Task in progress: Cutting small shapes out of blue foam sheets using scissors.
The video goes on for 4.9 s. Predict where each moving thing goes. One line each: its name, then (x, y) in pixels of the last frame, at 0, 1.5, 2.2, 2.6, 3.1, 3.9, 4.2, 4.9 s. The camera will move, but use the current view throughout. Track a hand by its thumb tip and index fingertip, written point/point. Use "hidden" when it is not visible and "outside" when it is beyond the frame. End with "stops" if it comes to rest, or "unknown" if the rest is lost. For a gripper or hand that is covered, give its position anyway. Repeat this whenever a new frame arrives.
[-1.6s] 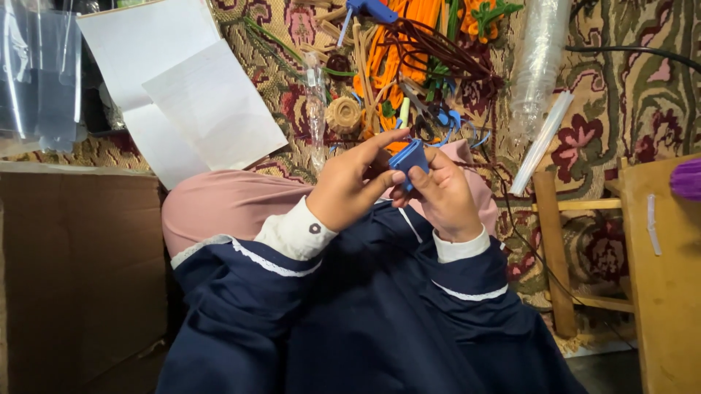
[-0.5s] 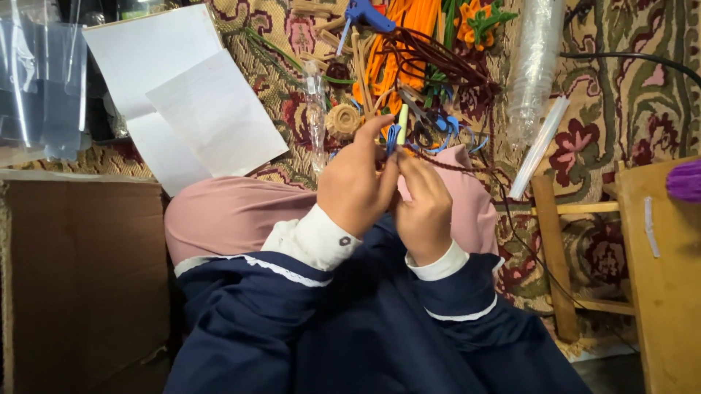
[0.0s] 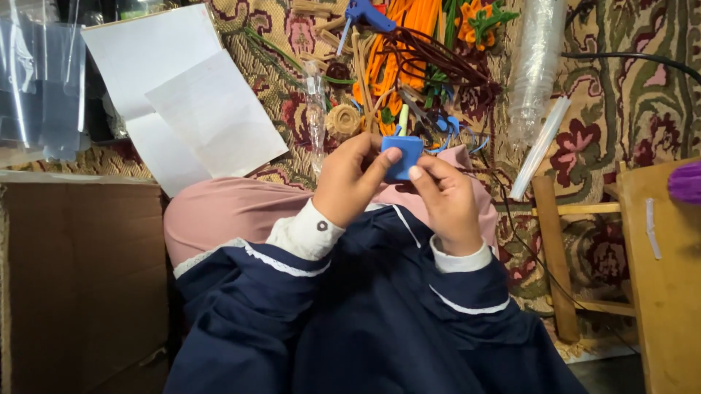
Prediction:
blue foam piece: (402, 156) (356, 114) (379, 135) (397, 145) (382, 131) (393, 130) (396, 131) (405, 137)
black-handled scissors: (423, 118) (422, 102) (467, 142) (463, 145) (419, 200) (413, 183) stops
left hand: (397, 155)/(390, 155) (351, 110)/(354, 121) (383, 134)/(385, 145) (400, 160)/(396, 151) (384, 150)/(384, 139) (394, 146)/(388, 137) (398, 146)/(392, 139) (411, 157)/(400, 142)
right hand: (412, 170)/(404, 166) (435, 128)/(437, 112) (430, 172)/(446, 144) (408, 162)/(437, 148) (396, 235)/(402, 197) (401, 228)/(398, 197) (401, 227)/(398, 201) (403, 223)/(401, 194)

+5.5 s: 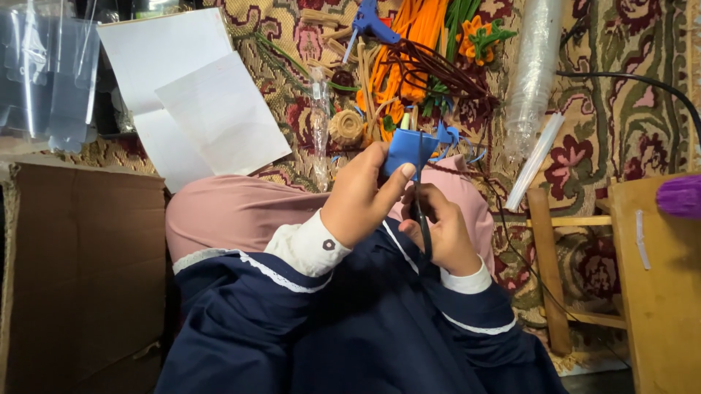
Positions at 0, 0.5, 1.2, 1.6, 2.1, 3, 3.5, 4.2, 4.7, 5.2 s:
blue foam piece: (410, 153) (410, 156) (413, 171) (413, 179) (411, 178) (402, 190) (397, 198) (369, 171) (378, 172) (397, 198)
black-handled scissors: (418, 197) (418, 196) (421, 200) (423, 203) (425, 203) (422, 207) (443, 183) (426, 128) (423, 133) (423, 133)
left hand: (411, 169)/(401, 161) (402, 162)/(401, 165) (405, 174)/(400, 177) (403, 181)/(400, 182) (403, 180)/(405, 177) (395, 186)/(393, 186) (394, 194)/(398, 190) (372, 178)/(376, 149) (375, 177)/(371, 156) (370, 187)/(392, 185)
right hand: (395, 224)/(403, 200) (393, 218)/(405, 202) (395, 226)/(407, 209) (400, 234)/(411, 209) (404, 228)/(416, 208) (406, 233)/(412, 216) (427, 202)/(432, 180) (439, 133)/(441, 118) (403, 169)/(399, 146) (432, 200)/(419, 184)

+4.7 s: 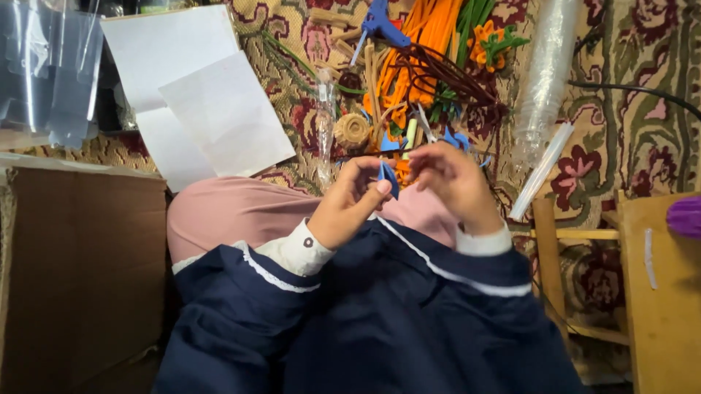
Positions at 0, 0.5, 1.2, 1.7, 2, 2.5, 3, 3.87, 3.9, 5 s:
blue foam piece: (388, 181) (407, 209) (405, 195) (397, 195) (390, 173) (409, 146) (389, 145) (382, 146) (384, 145) (400, 168)
small tan woven pot: (353, 131) (353, 131) (353, 131) (353, 131) (353, 131) (355, 131) (365, 135) (366, 144) (366, 144) (328, 133)
left hand: (385, 186)/(381, 164) (380, 198)/(402, 196) (374, 182)/(387, 169) (374, 188)/(383, 174) (364, 174)/(364, 155) (367, 150)/(357, 122) (343, 125)/(350, 118) (347, 124)/(354, 128) (346, 124)/(353, 128) (377, 169)/(383, 153)
right hand: (413, 178)/(410, 154) (443, 212)/(430, 195) (408, 219)/(429, 158) (410, 193)/(409, 182) (404, 167)/(404, 172) (428, 145)/(424, 148) (407, 140)/(409, 139) (400, 143)/(407, 144) (401, 143)/(409, 144) (415, 167)/(424, 160)

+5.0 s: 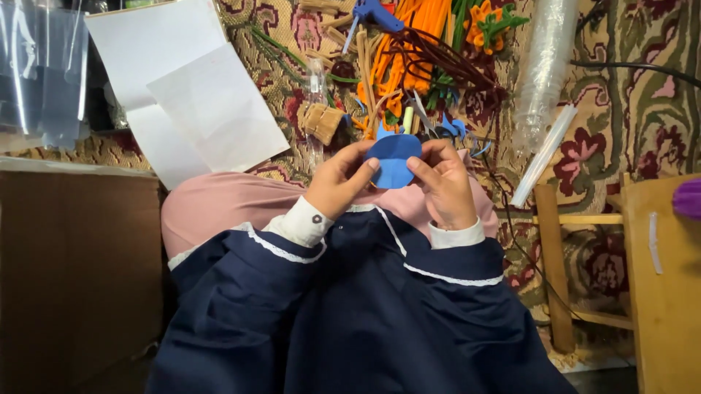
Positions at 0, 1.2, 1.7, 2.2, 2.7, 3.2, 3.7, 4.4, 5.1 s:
blue foam piece: (394, 161) (393, 193) (404, 190) (407, 192) (412, 190) (396, 199) (399, 210) (380, 165) (387, 175)
black-handled scissors: (428, 125) (428, 125) (428, 125) (428, 125) (428, 125) (428, 125) (428, 125) (431, 124) (474, 132)
left hand: (371, 163)/(377, 146) (388, 190)/(389, 166) (395, 195)/(413, 190) (405, 196)/(401, 173) (405, 191)/(404, 178) (377, 170)/(402, 175) (397, 201)/(406, 200) (375, 162)/(375, 157) (381, 184)/(381, 175)
right hand: (410, 159)/(420, 152) (406, 205)/(411, 193) (420, 199)/(431, 177) (418, 192)/(432, 178) (421, 185)/(426, 180) (410, 189)/(413, 183) (411, 195)/(404, 190) (436, 146)/(441, 126) (483, 161)/(489, 133)

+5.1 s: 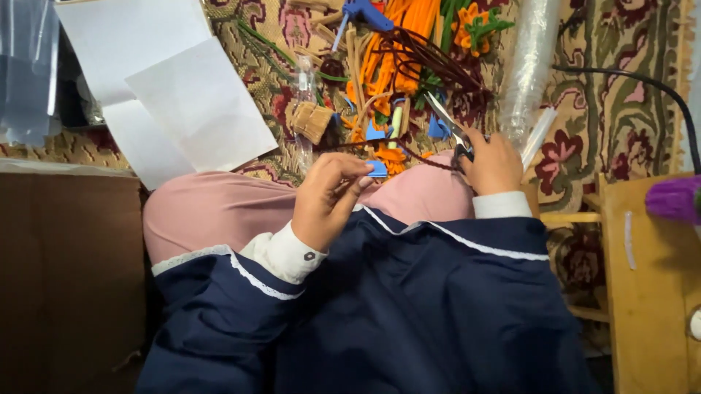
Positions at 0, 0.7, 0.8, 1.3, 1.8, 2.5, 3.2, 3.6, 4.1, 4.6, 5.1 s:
blue foam piece: (376, 169) (391, 184) (391, 186) (392, 185) (380, 167) (381, 169) (377, 169) (377, 171) (378, 174) (379, 178) (383, 181)
black-handled scissors: (455, 130) (452, 161) (454, 161) (456, 166) (405, 211) (401, 197) (396, 196) (395, 200) stops
left hand: (370, 177)/(370, 169) (380, 204)/(394, 198) (381, 205)/(393, 199) (396, 198)/(383, 199) (391, 177)/(388, 177) (389, 177)/(383, 181) (387, 177)/(384, 174) (386, 179)/(383, 178) (388, 184)/(384, 184) (389, 186)/(380, 191) (394, 190)/(387, 193)
right hand: (463, 158)/(469, 131) (410, 197)/(422, 158) (406, 199)/(423, 158) (404, 194)/(426, 164) (380, 253)/(388, 211) (381, 242)/(385, 214) (376, 234)/(382, 216) (373, 236)/(377, 217) (374, 233)/(376, 220) (375, 239)/(379, 221) (378, 239)/(380, 223)

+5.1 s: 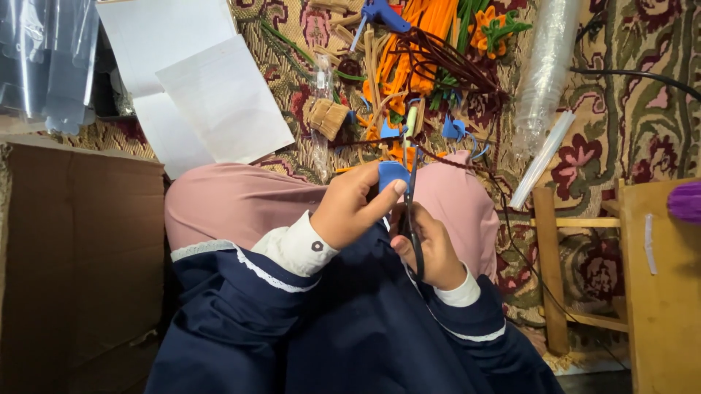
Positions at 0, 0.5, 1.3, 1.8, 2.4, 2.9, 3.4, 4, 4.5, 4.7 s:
blue foam piece: (393, 178) (395, 182) (395, 186) (394, 186) (399, 191) (403, 195) (408, 206) stops
black-handled scissors: (409, 201) (412, 205) (412, 207) (410, 206) (414, 212) (417, 214) (422, 224) stops
left hand: (404, 188)/(397, 191) (401, 191)/(395, 193) (399, 188)/(391, 192) (400, 188)/(388, 194) (404, 196)/(391, 200) (407, 200)/(390, 206) (411, 213)/(389, 216) (409, 198)/(410, 197) (409, 203)/(408, 202) (410, 206)/(404, 205)
right hand: (387, 238)/(390, 222) (385, 242)/(390, 222) (387, 249)/(393, 223) (390, 243)/(395, 226) (398, 247)/(403, 226) (394, 247)/(402, 228) (403, 262)/(407, 235) (397, 246)/(407, 223) (399, 248)/(405, 227) (401, 250)/(408, 228)

